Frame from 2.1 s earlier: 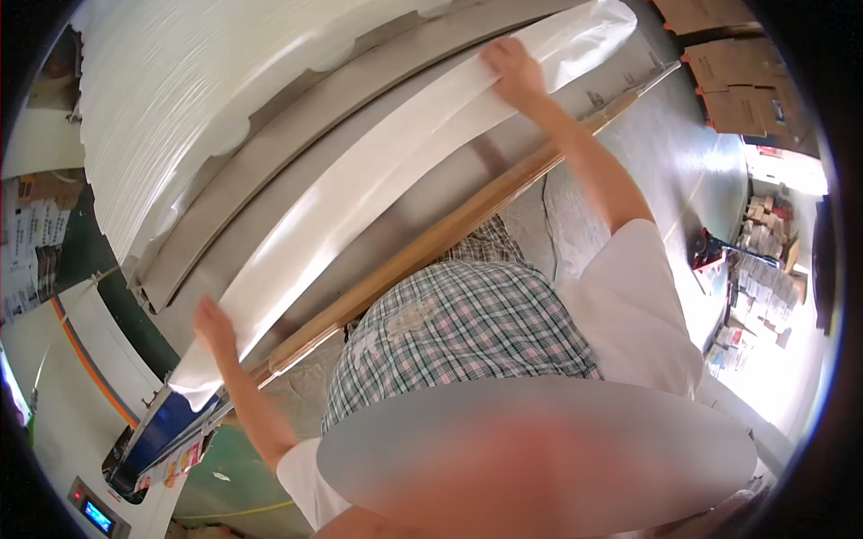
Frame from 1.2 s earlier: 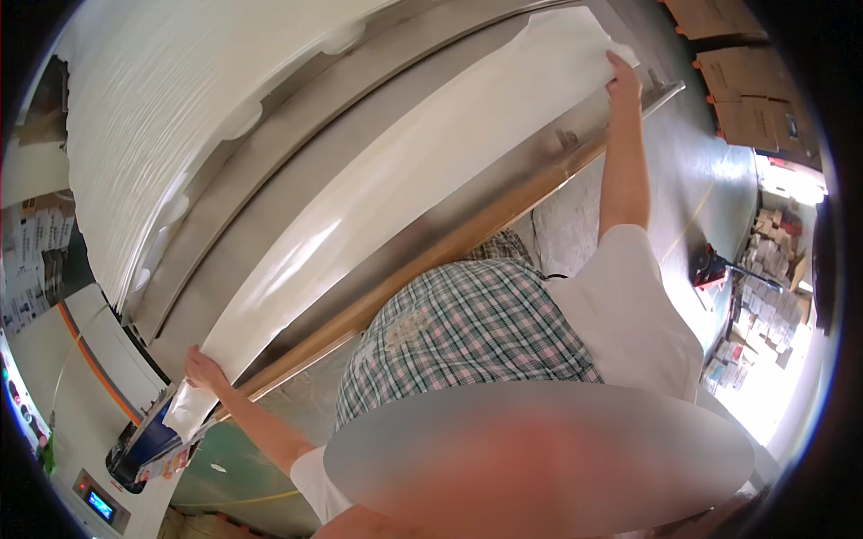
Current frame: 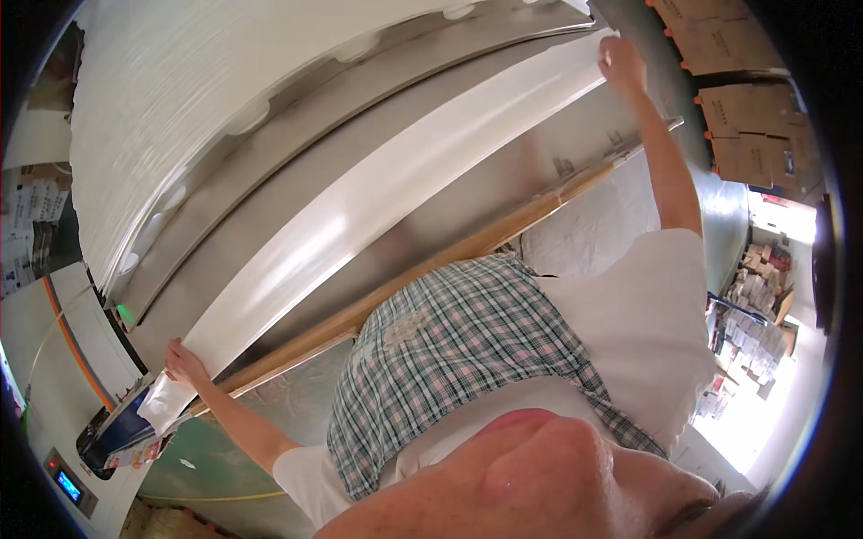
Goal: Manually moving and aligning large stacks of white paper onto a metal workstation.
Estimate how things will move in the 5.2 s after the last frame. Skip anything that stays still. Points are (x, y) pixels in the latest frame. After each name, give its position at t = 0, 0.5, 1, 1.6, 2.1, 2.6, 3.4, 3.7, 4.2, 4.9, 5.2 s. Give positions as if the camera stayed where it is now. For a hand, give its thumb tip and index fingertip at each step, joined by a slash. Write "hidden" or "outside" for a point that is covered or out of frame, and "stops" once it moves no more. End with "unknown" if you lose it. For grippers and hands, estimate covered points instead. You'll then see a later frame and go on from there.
long white paper stack in wrapper sheet: (371, 195) (376, 200) (368, 197) (259, 339) (194, 416) (151, 423) (159, 395) (145, 404) (77, 430) stops
left hand: (173, 341)/(179, 340) (172, 340)/(178, 340) (171, 344)/(177, 345) (226, 350)/(201, 344) (238, 351)/(217, 346) (250, 384)/(237, 377) (199, 385)/(189, 352) (214, 385)/(194, 348) (100, 292)/(104, 290) (89, 264)/(96, 251) (101, 266)/(105, 261)
right hand: (602, 55)/(605, 47) (599, 61)/(599, 62) (560, 43)/(560, 43) (494, 174)/(464, 148) (322, 278)/(307, 250) (251, 335)/(244, 306) (233, 359)/(215, 333) (245, 349)/(246, 328) (288, 169)/(291, 182) (303, 133)/(310, 150) (306, 148)/(313, 160)

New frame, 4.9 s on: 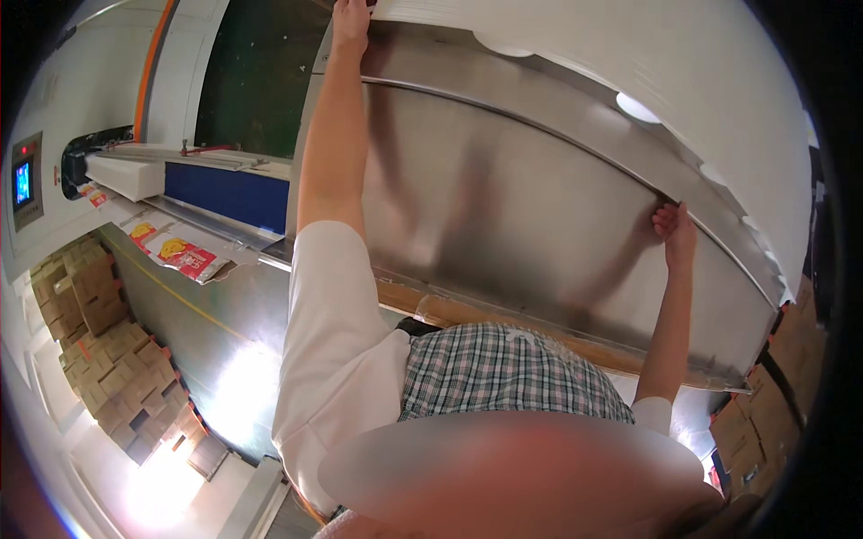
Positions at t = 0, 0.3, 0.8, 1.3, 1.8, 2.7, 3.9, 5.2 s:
long white paper stack in wrapper sheet: hidden (605, 85) (607, 87) (600, 86) (675, 124) (718, 185) (619, 315) (662, 281)
left hand: outside (372, 1)/(380, 3) (524, 78)/(529, 28) (509, 84)/(532, 37) (472, 56)/outside (412, 37)/(420, 0) (346, 243)/(342, 207) (655, 322)/(668, 309)
right hand: (684, 203)/(667, 207) (678, 214)/(665, 218) (667, 213)/(655, 219) (553, 43)/(557, 43) (714, 169)/(721, 148) (776, 278)/(786, 266) (733, 359)/(742, 347) (672, 281)/(674, 260)

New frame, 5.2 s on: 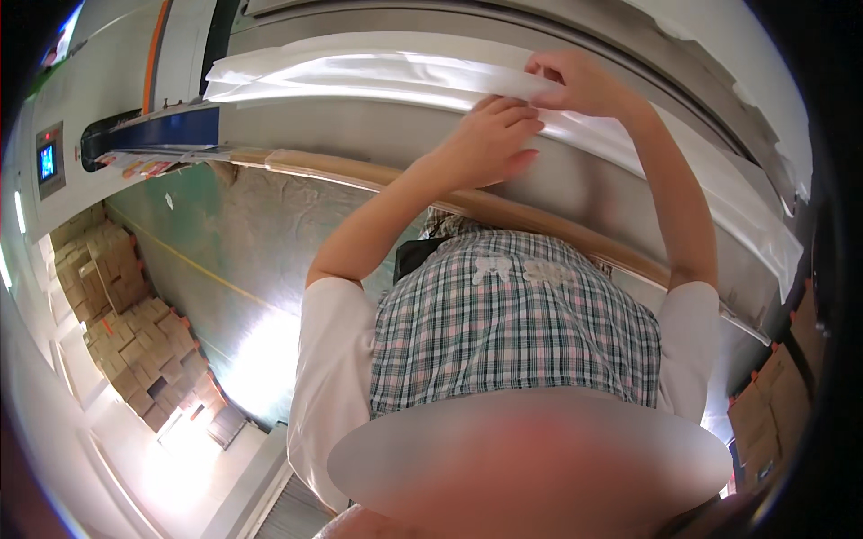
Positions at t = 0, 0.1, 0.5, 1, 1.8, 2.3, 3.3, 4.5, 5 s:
long white paper stack in wrapper sheet: (519, 97) (503, 88) (430, 69) (375, 63) (369, 64) (365, 63) (331, 68) (473, 103) (548, 110)
left hand: (531, 152)/(540, 128) (496, 137)/(499, 112) (367, 104)/(363, 84) (310, 81)/(302, 67) (247, 71)/(246, 60) (230, 72)/(225, 71) (254, 106)/(255, 109) (290, 65)/(289, 71) (292, 78)/(281, 78)
right hand: (545, 101)/(541, 78) (542, 97)/(539, 81) (442, 71)/(437, 50) (362, 77)/(353, 75) (318, 88)/(291, 91) (367, 80)/(337, 70) (236, 84)/(262, 73) (551, 125)/(545, 99) (697, 172)/(698, 137)

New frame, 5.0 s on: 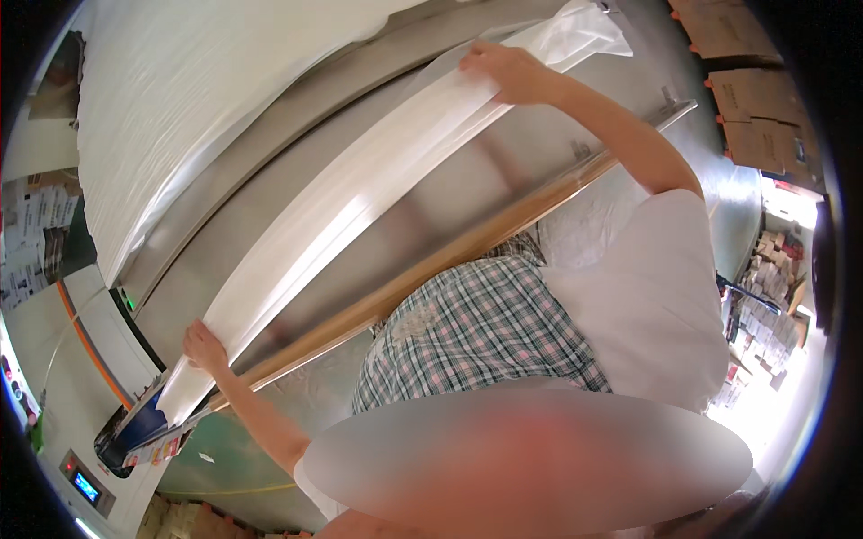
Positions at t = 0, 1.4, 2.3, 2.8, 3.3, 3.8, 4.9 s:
long white paper stack in wrapper sheet: (357, 189) (403, 154) (390, 158) (387, 206) (346, 275) (347, 289) (346, 278)
left hand: (198, 322)/(192, 325) (191, 328)/(190, 330) (194, 330)/(191, 333) (190, 355)/(182, 352) (339, 265)/(325, 239) (337, 280)/(320, 240) (333, 275)/(326, 244)
right hand: (498, 93)/(469, 70) (619, 20)/(622, 28) (597, 11)/(592, 5) (564, 33)/(563, 33) (459, 140)/(464, 144) (431, 168)/(451, 169) (440, 155)/(444, 160)

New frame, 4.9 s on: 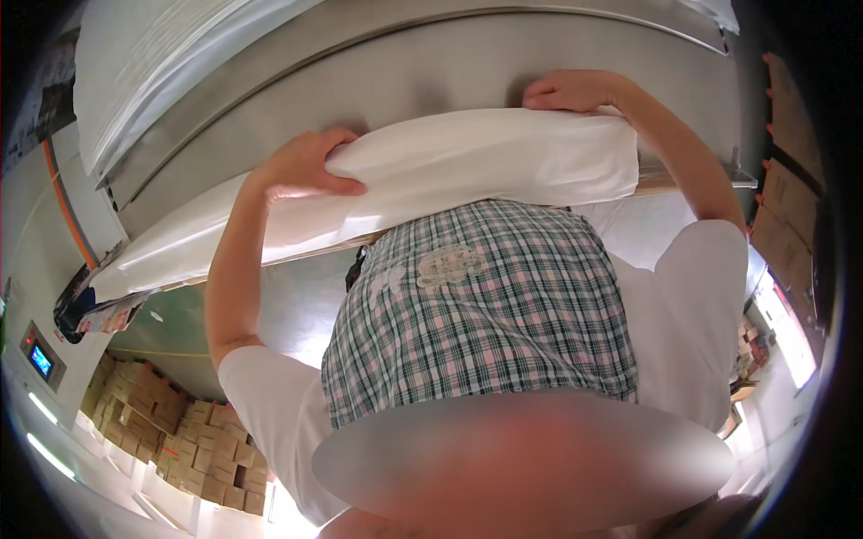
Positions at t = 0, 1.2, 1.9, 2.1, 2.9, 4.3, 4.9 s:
long white paper stack in wrapper sheet: (364, 186) (293, 161) (159, 279) (157, 268) (57, 342) stops
long white paper stack in wrapper sheet: hidden hidden hidden hidden hidden (238, 21) outside
left hand: (358, 189)/(359, 147) (281, 163)/(247, 130) (328, 239)/(269, 183) (306, 235)/(253, 189) (140, 147)/(132, 144) (79, 153)/(85, 141) (99, 119)/(105, 109)
right hand: (533, 102)/(530, 107) (543, 77)/(533, 61) (277, 171)/(276, 163) (286, 139)/(285, 143) (414, 49)/(402, 70) (490, 9)/(468, 24) (500, 20)/(481, 41)

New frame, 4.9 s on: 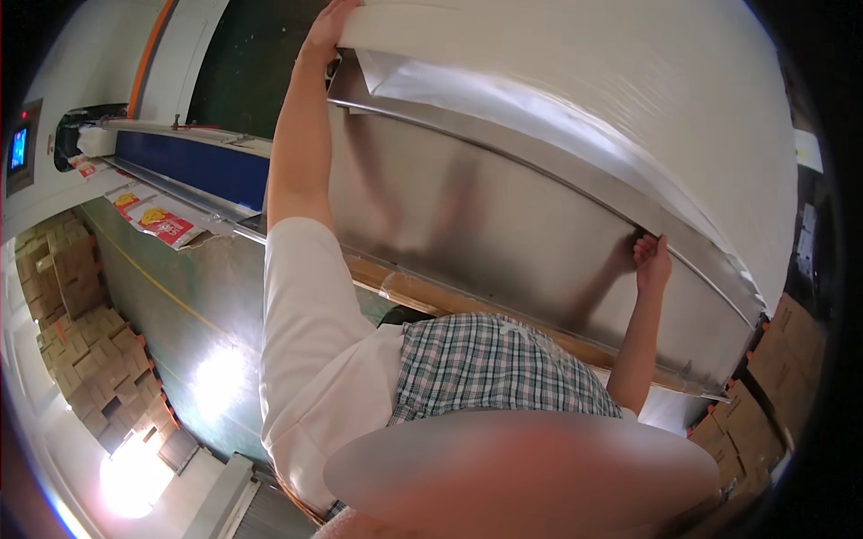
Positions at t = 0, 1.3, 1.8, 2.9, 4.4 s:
long white paper stack in wrapper sheet: (566, 88) (594, 112) (662, 152) (693, 195) (538, 280)
left hand: (350, 1)/outside (475, 88)/(498, 30) (397, 73)/(413, 15) (337, 31)/outside (352, 219)/(372, 194)
right hand: (666, 235)/(647, 237) (630, 109)/(636, 112) (721, 257)/(733, 215) (778, 298)/(790, 288) (715, 346)/(713, 325)

